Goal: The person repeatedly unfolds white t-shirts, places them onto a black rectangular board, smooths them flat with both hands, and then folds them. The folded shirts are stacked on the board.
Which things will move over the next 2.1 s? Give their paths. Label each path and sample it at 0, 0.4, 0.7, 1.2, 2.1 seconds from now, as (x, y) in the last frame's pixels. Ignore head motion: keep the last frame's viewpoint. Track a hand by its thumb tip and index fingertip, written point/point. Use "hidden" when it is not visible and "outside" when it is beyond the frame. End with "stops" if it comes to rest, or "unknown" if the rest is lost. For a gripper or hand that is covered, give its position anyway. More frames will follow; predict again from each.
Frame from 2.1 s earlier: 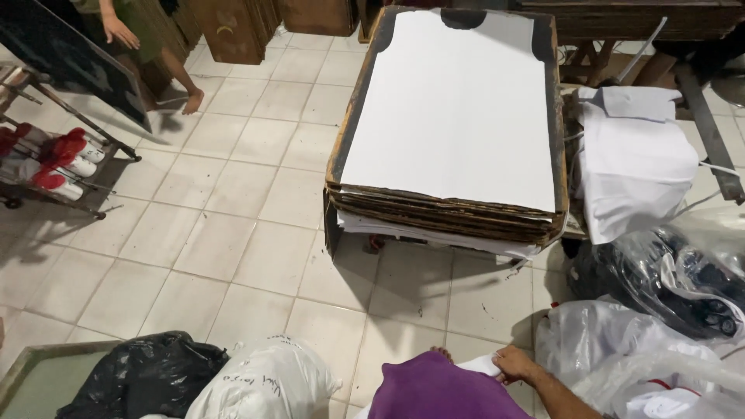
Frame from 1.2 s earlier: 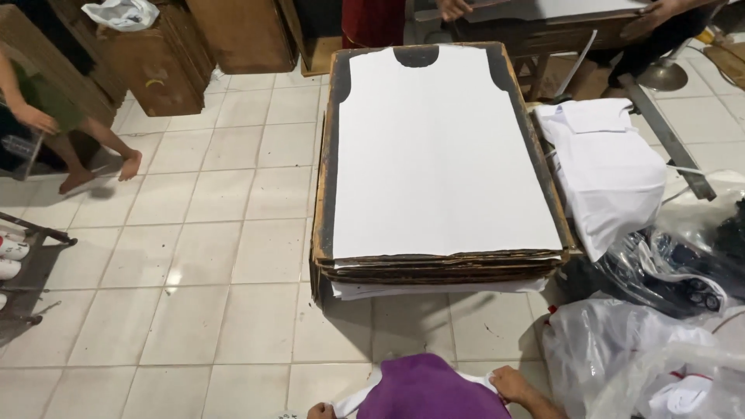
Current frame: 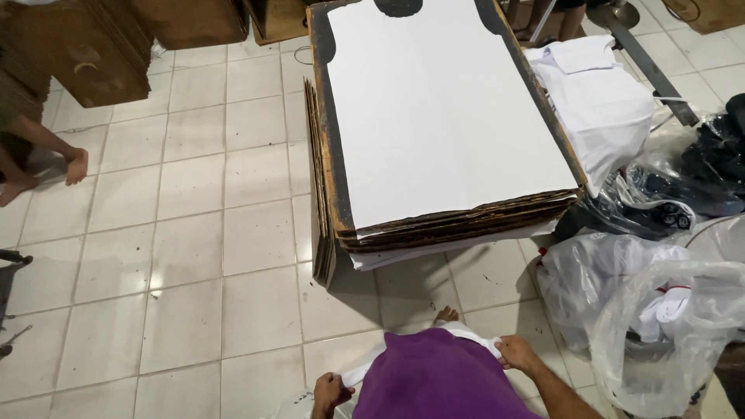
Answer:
white t-shirt panel: (436, 327) (427, 327) (424, 327) (427, 320) (472, 177)
left hand: (351, 385)/(339, 387) (343, 377)/(343, 385) (335, 374)/(341, 384) (342, 370)/(348, 378) (345, 176)/(352, 185)
right hand: (496, 341)/(489, 348) (492, 344)/(490, 356) (493, 344)/(486, 348) (497, 333)/(488, 338) (591, 145)/(585, 151)

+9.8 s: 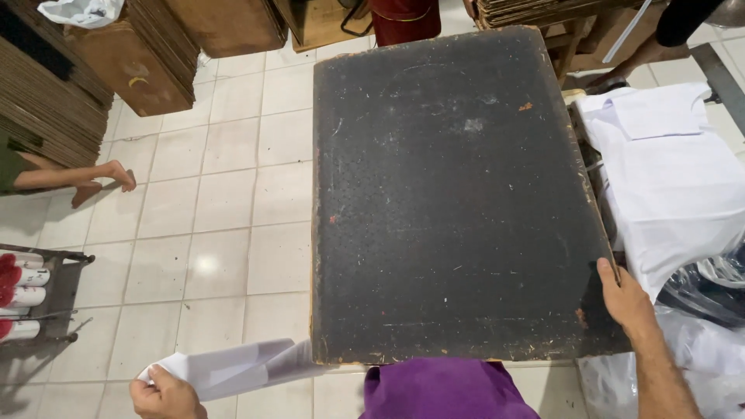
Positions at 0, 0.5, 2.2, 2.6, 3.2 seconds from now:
white t-shirt panel: (233, 368) outside (473, 236) (446, 87) (414, 156)
black rectangular board: (454, 198) (457, 246) stops
left hand: (152, 370)/(163, 380) outside outside/(160, 28) (110, 218)/(123, 219) (278, 256)/(287, 258)
right hand: (603, 260)/(603, 273) (478, 295)/(487, 271) unknown

